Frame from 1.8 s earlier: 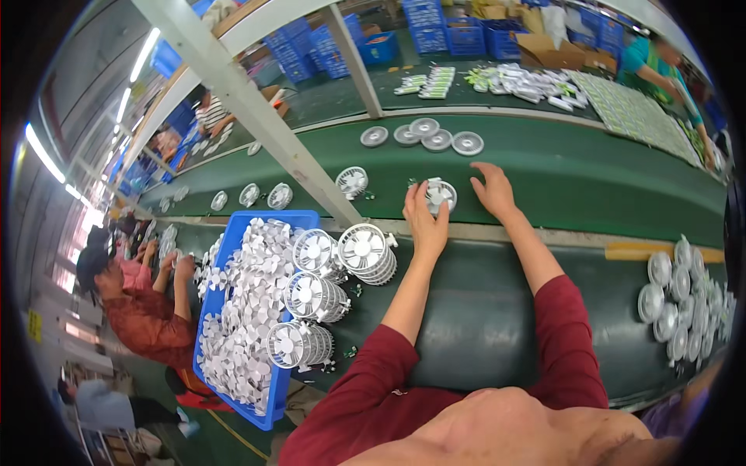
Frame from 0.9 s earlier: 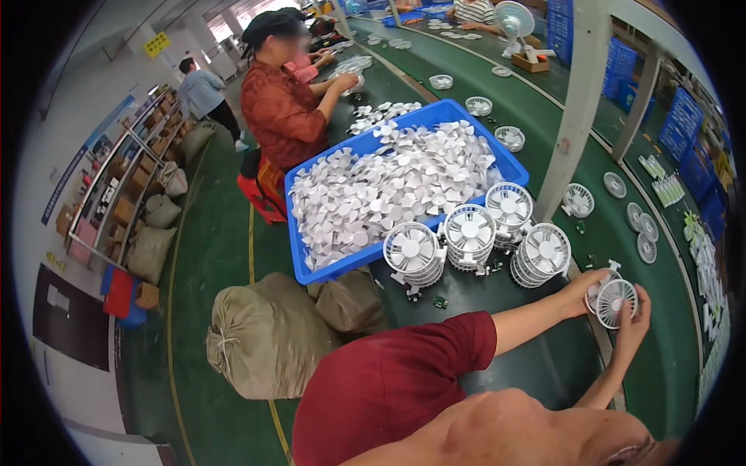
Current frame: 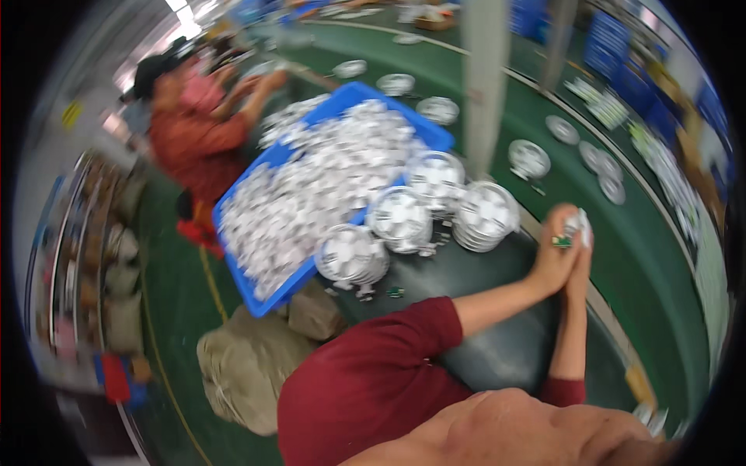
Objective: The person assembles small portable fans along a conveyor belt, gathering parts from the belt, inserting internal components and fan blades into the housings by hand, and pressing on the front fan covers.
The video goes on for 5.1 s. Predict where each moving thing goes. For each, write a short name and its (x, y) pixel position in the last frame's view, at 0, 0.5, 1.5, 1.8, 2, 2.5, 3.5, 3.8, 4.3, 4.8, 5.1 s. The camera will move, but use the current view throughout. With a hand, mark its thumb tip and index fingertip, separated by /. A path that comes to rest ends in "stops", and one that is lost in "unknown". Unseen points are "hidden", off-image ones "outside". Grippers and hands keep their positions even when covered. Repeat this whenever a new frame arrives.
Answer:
white fan housing: (576, 230) (634, 255) (682, 359) stops
round white fan cover: (584, 230) (628, 255) (683, 359) stops
white fan housing: (528, 160) (528, 160) (572, 195) (569, 196) (571, 185) (579, 197) (627, 288) (594, 277) (609, 265) (663, 329) (663, 329)
round white fan cover: (562, 129) (562, 129) (562, 129) (562, 129) (562, 129) (602, 168) (619, 285) (598, 277) (614, 264) (665, 329) (665, 329)
round white fan cover: (612, 189) (612, 189) (621, 196) (588, 262) (569, 262) (569, 267) stops
round white fan cover: (608, 167) (608, 167) (622, 195) (593, 257) (594, 290) hidden hidden (585, 329) stops
round white fan cover: (592, 157) (592, 157) (620, 197) (586, 264) (559, 365) stops
white fan housing: (438, 111) (438, 111) (438, 111) (438, 111) (438, 111) (438, 111) (438, 111) (438, 111) (438, 111) (438, 111) (570, 214)
left hand: (575, 232)/(570, 212) (575, 247)/(581, 216) (552, 196)/(549, 178) (548, 190)/(547, 185) (547, 178)/(543, 171) (542, 173)/(544, 175) (584, 229)/(596, 243) (585, 231)/(600, 249) (604, 266)/(605, 244) (549, 198)/(541, 171) (554, 202)/(553, 177)
right hand: (581, 234)/(575, 220) (606, 240)/(611, 231) (628, 213)/(625, 186) (588, 280)/(589, 246) (564, 311)/(566, 264) (578, 171)/(593, 163) (593, 272)/(611, 249) (570, 274)/(597, 243) (614, 270)/(613, 250) (584, 275)/(608, 253) (556, 283)/(569, 262)

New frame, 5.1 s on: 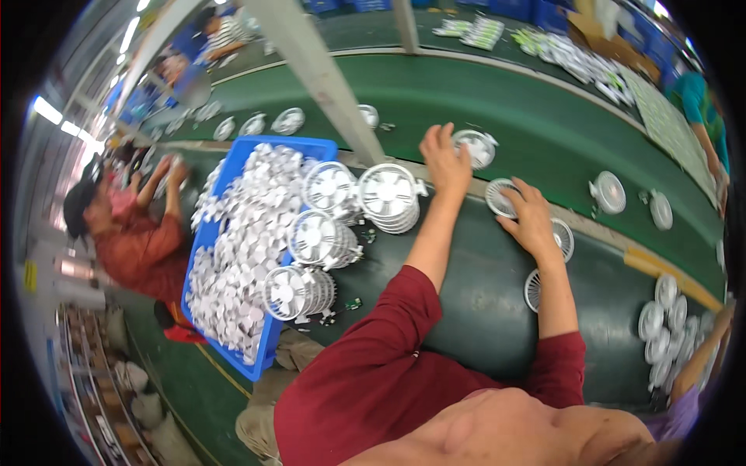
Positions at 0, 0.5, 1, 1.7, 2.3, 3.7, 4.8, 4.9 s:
round white fan cover: (505, 198) (529, 187) (526, 185) (533, 192) (546, 167) (664, 217) stops
round white fan cover: (558, 240) (558, 240) (558, 240) (558, 240) (558, 240) (546, 241) (540, 193) (539, 195)
white fan housing: (473, 149) (514, 157) (520, 181) (524, 195) (538, 170) (663, 218) stops
white fan housing: (366, 116) (366, 116) (366, 116) (366, 116) (366, 116) (460, 130) (552, 198) (549, 199)
left hand: (462, 146)/(448, 125) (501, 163)/(493, 146) (517, 150)/(527, 152) (526, 156)/(538, 165) (537, 172)/(533, 158) (453, 135)/(456, 118) (507, 157)/(529, 164) (509, 159)/(530, 164)
right hand: (503, 217)/(504, 191) (535, 181)/(536, 170) (536, 181)/(536, 160) (536, 183)/(537, 160) (554, 179)/(548, 156) (529, 258)/(543, 221) (518, 201)/(540, 167) (506, 209)/(539, 166)

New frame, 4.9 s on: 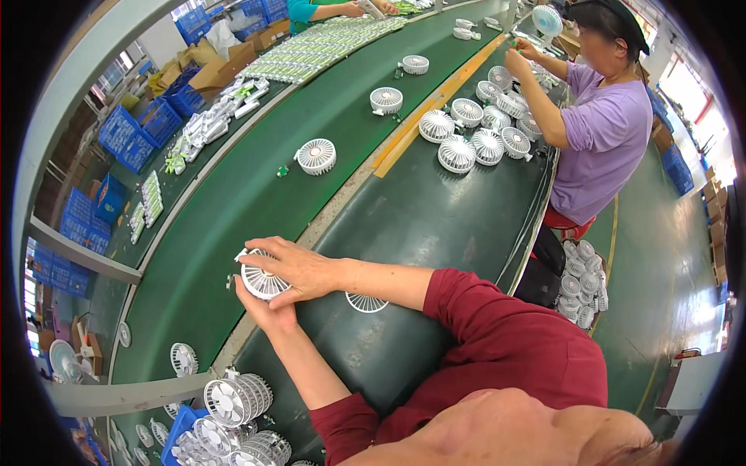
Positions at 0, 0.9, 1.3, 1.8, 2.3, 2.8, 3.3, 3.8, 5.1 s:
round white fan cover: (266, 274) (278, 214) (321, 131) stops
round white fan cover: (366, 294) (366, 294) (366, 294) (360, 279) (348, 276) (272, 283) (271, 293) (265, 233) (273, 196)
white fan housing: (263, 277) (273, 216) (321, 133) stops
white fan housing: (183, 358) (183, 358) (193, 339) (218, 293) (240, 279) (269, 282) (266, 296) (263, 237) (274, 198)
left hand: (235, 275)/(250, 252) (256, 268)/(229, 264) (214, 315)/(189, 322) (216, 296)/(196, 292) (224, 288)/(217, 289) (239, 286)/(250, 265) (257, 294)/(250, 283) (266, 287)/(242, 284) (287, 277)/(284, 270)
right hand: (273, 304)/(245, 257) (269, 229)/(273, 195) (380, 313)/(347, 287) (372, 301)/(346, 273) (358, 295)/(332, 262) (282, 305)/(253, 269) (268, 291)/(254, 269) (264, 254)/(259, 216) (268, 257)/(267, 254)

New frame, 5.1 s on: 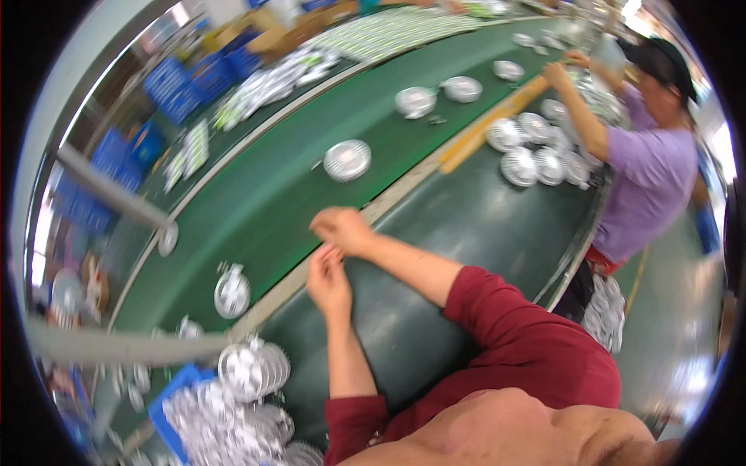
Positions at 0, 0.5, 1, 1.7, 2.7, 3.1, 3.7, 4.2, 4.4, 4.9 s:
white fan housing: (232, 292) (232, 292) (232, 292) (265, 278) (247, 287) (277, 284) (273, 294) (257, 292) (266, 281) (281, 288)
round white fan cover: (168, 238) (168, 238) (168, 238) (168, 238) (238, 216) (271, 291) (270, 296) (257, 290) (269, 277) (288, 283)
left hand: (331, 254)/(329, 246) (335, 254)/(334, 243) (253, 265)/(235, 256) (263, 270)/(266, 263) (251, 265)/(257, 252) (269, 249)/(287, 227) (264, 245)/(279, 229) (274, 262)/(261, 249) (261, 272)/(264, 252) (262, 285)/(246, 270)
right hand: (315, 229)/(314, 225) (322, 224)/(319, 220) (321, 224)/(318, 221) (283, 218)/(273, 209) (272, 159)/(277, 170) (301, 214)/(302, 211) (303, 263)/(284, 225) (299, 272)/(279, 224) (299, 281)/(274, 235) (280, 279)/(266, 250)

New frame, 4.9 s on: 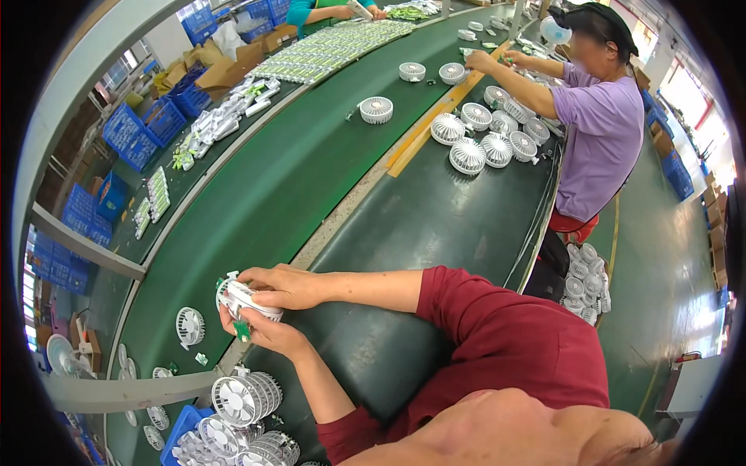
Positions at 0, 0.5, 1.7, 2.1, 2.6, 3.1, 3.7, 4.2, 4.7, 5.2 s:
white fan housing: (251, 303) (258, 303) (307, 172) stops
round white fan cover: (255, 297) (265, 295) (306, 168) stops
white fan housing: (228, 287) (228, 287) (268, 256) (263, 261) (224, 250) (232, 269) (270, 340) stops
white fan housing: (190, 326) (190, 326) (190, 326) (190, 326) (190, 326) (235, 285) (277, 342) stops
left hand: (239, 311)/(222, 301) (260, 305)/(226, 296) (255, 268)/(242, 266) (247, 280)/(240, 278) (314, 297)/(311, 293) (313, 294)/(311, 291) (321, 295)/(321, 293) (316, 292)/(316, 288) (312, 291)/(311, 286) (406, 442)/(406, 435)
right hand: (254, 302)/(237, 278) (251, 293)/(240, 291) (285, 228)/(276, 210) (267, 255)/(261, 238) (228, 248)/(226, 235) (231, 262)/(230, 264) (257, 380)/(229, 389) outside (643, 441)/(644, 443) (478, 338)/(476, 340)

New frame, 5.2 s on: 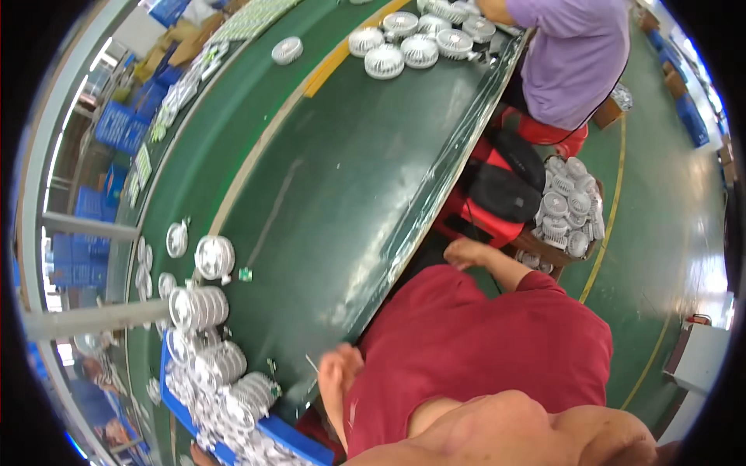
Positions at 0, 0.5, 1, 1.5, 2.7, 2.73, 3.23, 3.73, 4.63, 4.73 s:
white fan housing: (177, 239) (177, 239) (177, 239) (177, 239) (198, 190) (199, 190) (179, 238) (158, 249) (172, 256) (186, 255)
white fan housing: (167, 285) (167, 285) (167, 285) (167, 285) (167, 285) (167, 285) (167, 285) (145, 271) (159, 281) (174, 276)
white fan housing: (153, 358) (153, 358) (153, 358) (153, 358) (153, 358) (153, 358) (153, 358) (153, 358) (176, 276) (190, 274)
left hand: (332, 362)/(338, 356) (338, 357)/(351, 352) (336, 358)/(349, 353) (357, 362)/(369, 357) (313, 245)/(326, 227) (314, 245)/(328, 226) (319, 247)/(333, 229) (319, 250)/(330, 232) (263, 265)/(264, 253) (244, 279)/(237, 275)
right hand: (442, 261)/(442, 263) (445, 273)/(450, 273) (440, 266)/(441, 265) (432, 245)/(429, 240) (216, 199)/(200, 186) (215, 197)/(201, 185) (200, 243)/(179, 238) (177, 259)/(155, 248) (211, 256)/(172, 252) (226, 256)/(186, 252)

